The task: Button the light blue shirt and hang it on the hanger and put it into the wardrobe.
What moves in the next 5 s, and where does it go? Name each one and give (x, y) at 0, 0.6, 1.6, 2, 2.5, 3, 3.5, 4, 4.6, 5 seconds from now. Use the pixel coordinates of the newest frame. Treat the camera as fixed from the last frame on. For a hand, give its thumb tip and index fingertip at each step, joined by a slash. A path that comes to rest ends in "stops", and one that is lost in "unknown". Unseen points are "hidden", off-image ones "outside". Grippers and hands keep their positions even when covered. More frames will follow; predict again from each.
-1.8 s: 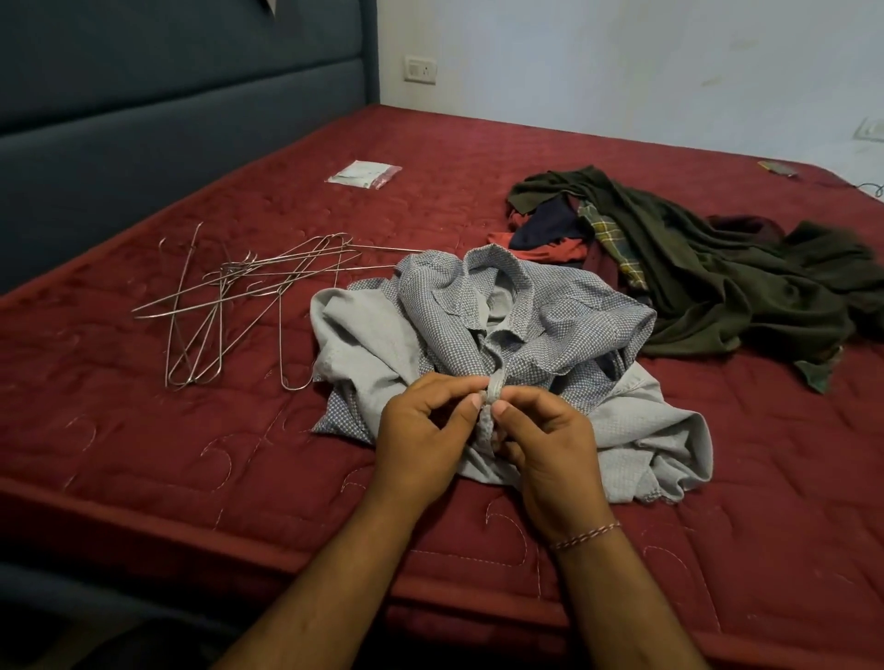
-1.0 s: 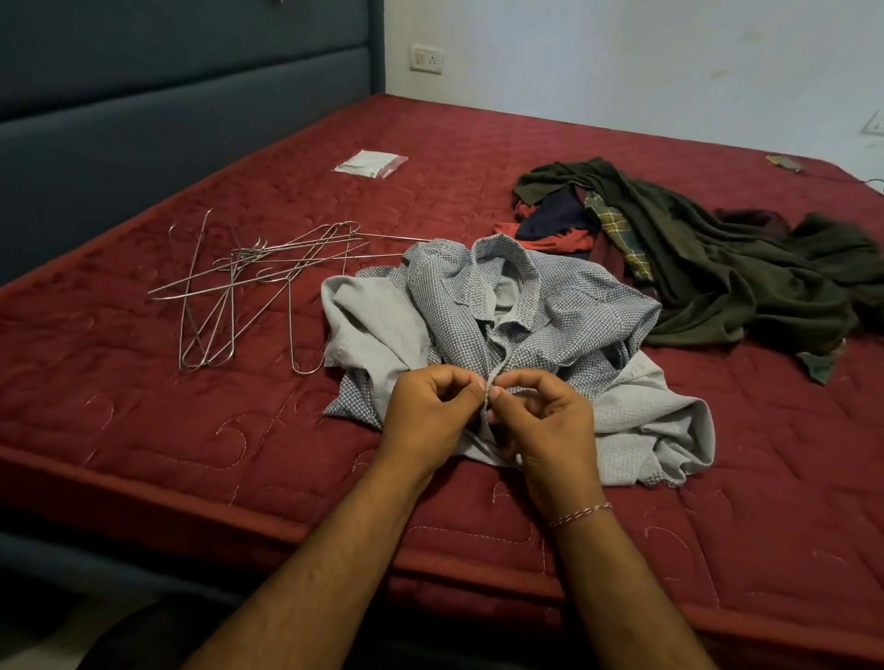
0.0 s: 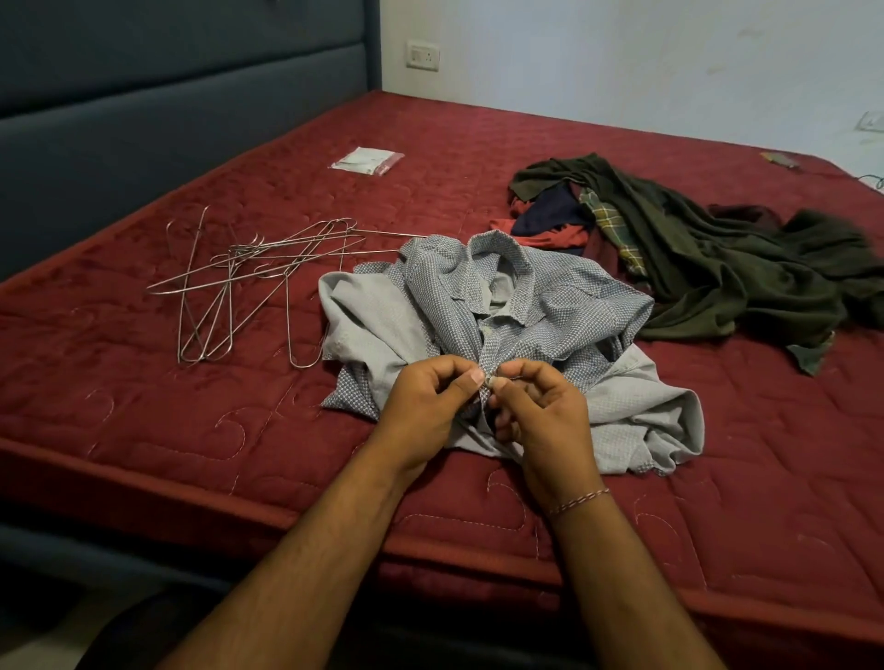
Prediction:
left hand: (478, 373)/(487, 382) (463, 385)/(480, 364) (451, 286)/(457, 266) (424, 369)/(429, 343) (473, 388)/(475, 378) (490, 389)/(488, 389) (489, 389)/(488, 393) (484, 388)/(484, 394) (476, 388)/(485, 400) (475, 387)/(484, 399)
right hand: (494, 382)/(500, 375) (503, 381)/(501, 387) (521, 308)/(529, 327) (497, 376)/(514, 398) (505, 385)/(520, 396) (505, 389)/(517, 396) (503, 392)/(507, 389) (504, 396)/(497, 380) (487, 395)/(490, 383) (491, 397)/(487, 388)

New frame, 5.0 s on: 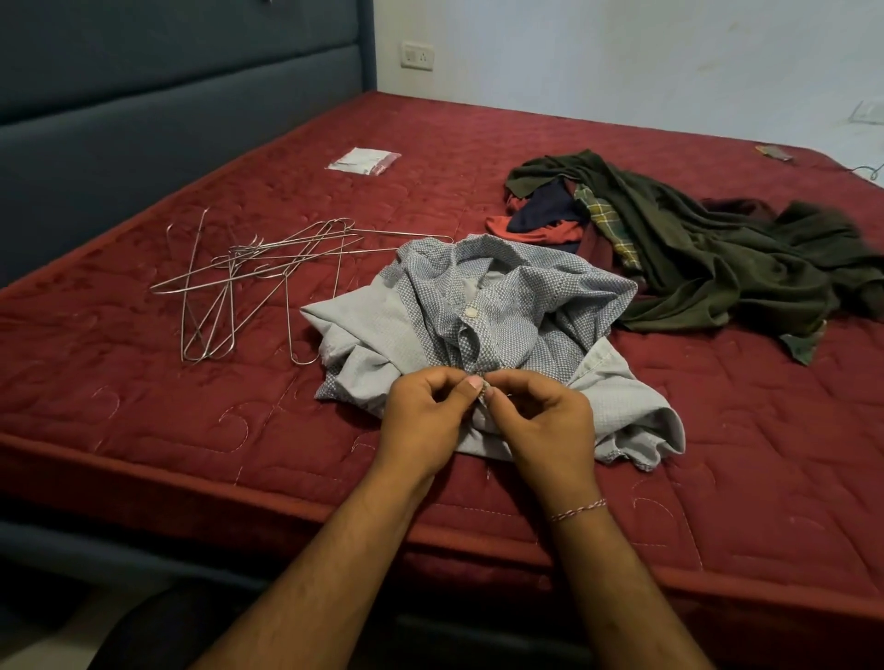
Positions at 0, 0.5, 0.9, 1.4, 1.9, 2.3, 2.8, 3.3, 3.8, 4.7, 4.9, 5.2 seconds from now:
light blue checked shirt: (488, 338) (489, 339) (489, 340) (493, 340) (499, 339) (501, 341) (526, 247) (477, 324) (471, 327) (466, 328) stops
left hand: (473, 380)/(482, 392) (472, 375)/(478, 382) (469, 407)/(466, 383) (405, 288)/(406, 293) (478, 355)/(476, 338) (449, 281)/(447, 280) (513, 13)/(529, 7) (470, 371)/(467, 351) (474, 379)/(474, 360) (473, 382)/(474, 375) (471, 387)/(466, 382) (464, 380)/(470, 390)
right hand: (489, 389)/(484, 381) (503, 384)/(500, 377) (482, 426)/(492, 423) (592, 310)/(594, 312) (584, 330)/(592, 335) (596, 326)/(601, 332) (650, 61)/(656, 82) (486, 374)/(491, 378) (480, 381)/(485, 379) (486, 390)/(487, 378) (483, 389)/(483, 374) (472, 395)/(474, 377)

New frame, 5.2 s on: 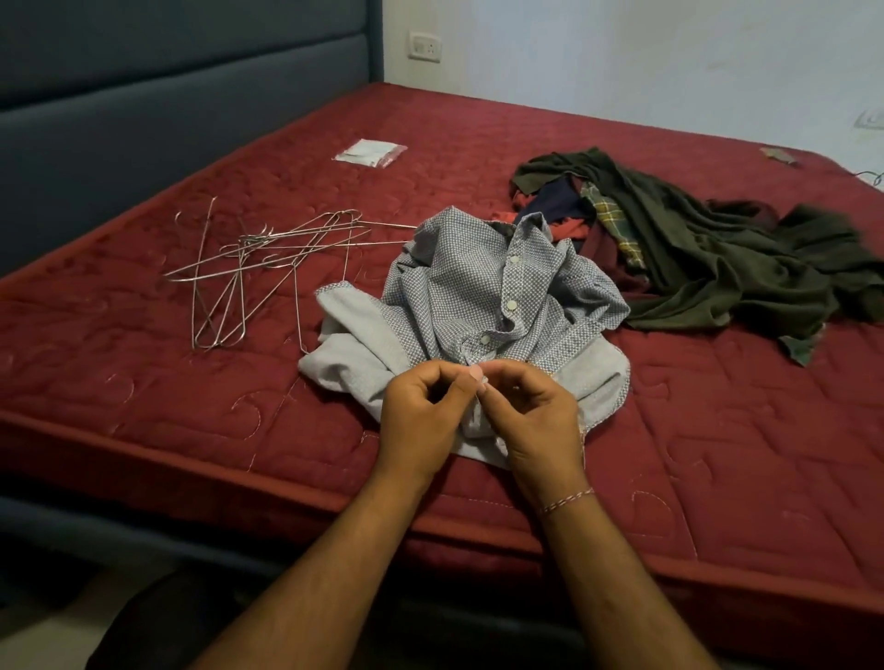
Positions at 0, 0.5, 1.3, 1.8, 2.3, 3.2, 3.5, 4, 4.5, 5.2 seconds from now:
light blue checked shirt: (474, 327) (471, 329) (485, 335) (516, 342) (542, 388) (528, 389) (515, 387) (512, 395) (500, 367) (492, 361)
left hand: (472, 372)/(478, 382) (468, 373)/(480, 387) (412, 311)/(390, 312) (487, 200)/(500, 190) (525, 275)/(523, 270) (525, 335)/(525, 327) (512, 334)/(523, 314) (508, 336)/(513, 340) (427, 337)/(408, 328) (370, 316)/(402, 303)
right hand: (479, 386)/(481, 369) (477, 396)/(483, 379) (574, 306)/(594, 310) (578, 251)/(579, 277) (574, 287)/(564, 292) (539, 335)/(534, 313) (526, 328)/(524, 315) (527, 348)/(538, 348) (551, 342)/(555, 346) (578, 337)/(589, 346)

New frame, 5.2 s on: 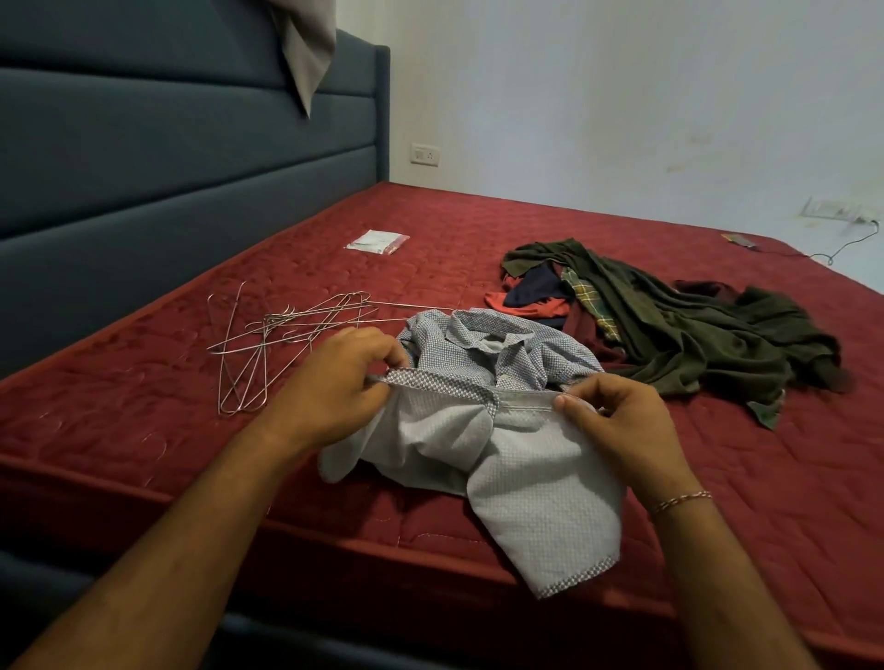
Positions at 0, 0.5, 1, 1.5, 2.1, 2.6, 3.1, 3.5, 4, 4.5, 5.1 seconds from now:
light blue checked shirt: (483, 421) (496, 415) (546, 424) (547, 433) (496, 437) (484, 398) (473, 409) (468, 422) (450, 401) stops
metal wire hanger: (290, 325) (290, 325) (290, 325) (290, 325) (290, 325) (290, 325) (290, 325) (290, 325) (292, 316) (253, 230) (291, 318)
tangled pair of wire hangers: (245, 356) (245, 356) (245, 356) (245, 356) (245, 356) (245, 356) (245, 356) (245, 356) (245, 356) (294, 321) (305, 339)
left hand: (381, 384)/(408, 373) (394, 330)/(403, 318) (506, 327)/(508, 320) (525, 350)/(520, 343) (488, 417)/(490, 409) (474, 425)/(467, 420) (416, 429)/(396, 427) (451, 426)/(448, 429) (280, 348)/(266, 315) (266, 301)/(273, 306) (245, 381)/(239, 381)
right hand: (556, 401)/(564, 408) (585, 380)/(581, 392) (575, 344)/(563, 352) (551, 364)/(538, 351) (495, 414)/(495, 404) (486, 432)/(495, 433) (540, 416)/(531, 402) (484, 366)/(489, 339) (455, 412)/(477, 367) (457, 413)/(475, 375) (457, 413)/(473, 376)

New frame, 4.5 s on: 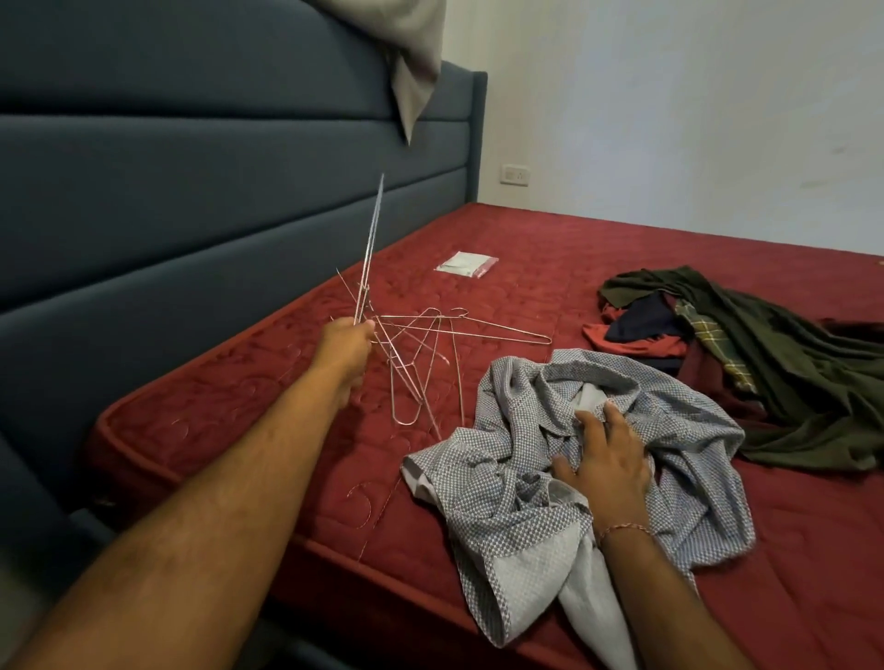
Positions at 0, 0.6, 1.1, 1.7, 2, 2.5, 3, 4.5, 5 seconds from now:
metal wire hanger: (369, 263) (394, 349) (424, 344) (424, 338) (433, 331) (383, 303) (349, 307) (463, 349) (600, 367)
tangled pair of wire hangers: (398, 352) (404, 370) (414, 361) (398, 345) (404, 346) (416, 349) (413, 354) (400, 389) (400, 389)
left hand: (370, 328)/(375, 333) (344, 405)/(337, 403) (355, 404)/(350, 367) (373, 423)/(360, 379) (374, 422)/(365, 373) (341, 402)/(358, 401) (337, 409)/(343, 405) (381, 405)/(377, 348) (485, 389)/(501, 332)
right hand: (557, 462)/(578, 420) (557, 462)/(577, 421) (554, 453)/(573, 420) (417, 431)/(429, 379) (455, 418)/(459, 410) (463, 415)/(460, 409) (461, 421)/(453, 398) (620, 410)/(622, 421) (695, 390)/(692, 382)

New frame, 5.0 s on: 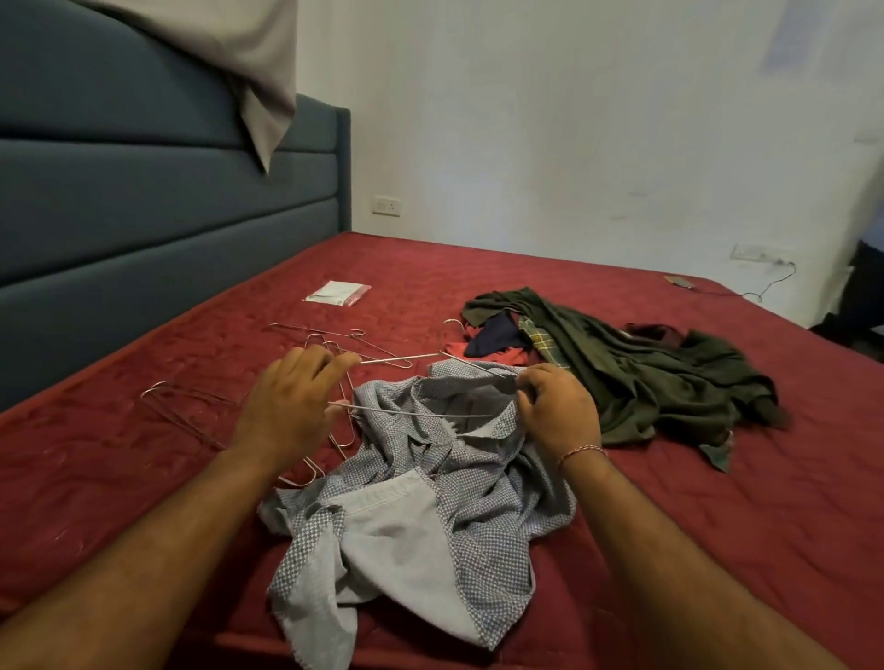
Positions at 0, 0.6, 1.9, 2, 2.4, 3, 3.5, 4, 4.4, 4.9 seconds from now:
light blue checked shirt: (428, 490) (442, 491) (458, 505) (454, 503) (458, 516) (449, 508) (441, 510) (435, 510) stops
metal wire hanger: (435, 384) (450, 374) (550, 390) (546, 391) (506, 407) (471, 444) stops
left hand: (341, 418)/(350, 360) (351, 403)/(347, 361) (408, 385)/(411, 372) (398, 387)/(404, 376) (411, 386)/(434, 387) (418, 455)/(411, 423) (407, 465)/(408, 458) (439, 444)/(438, 450) (439, 463)/(438, 441) (434, 473)/(435, 449)
right hand: (521, 394)/(518, 387) (548, 377)/(546, 371) (571, 388)/(571, 391) (574, 396)/(576, 400) (521, 414)/(526, 410) (503, 467)/(510, 481) (502, 478)/(498, 474) (462, 452)/(468, 444) (450, 474)/(453, 467) (444, 482)/(439, 470)

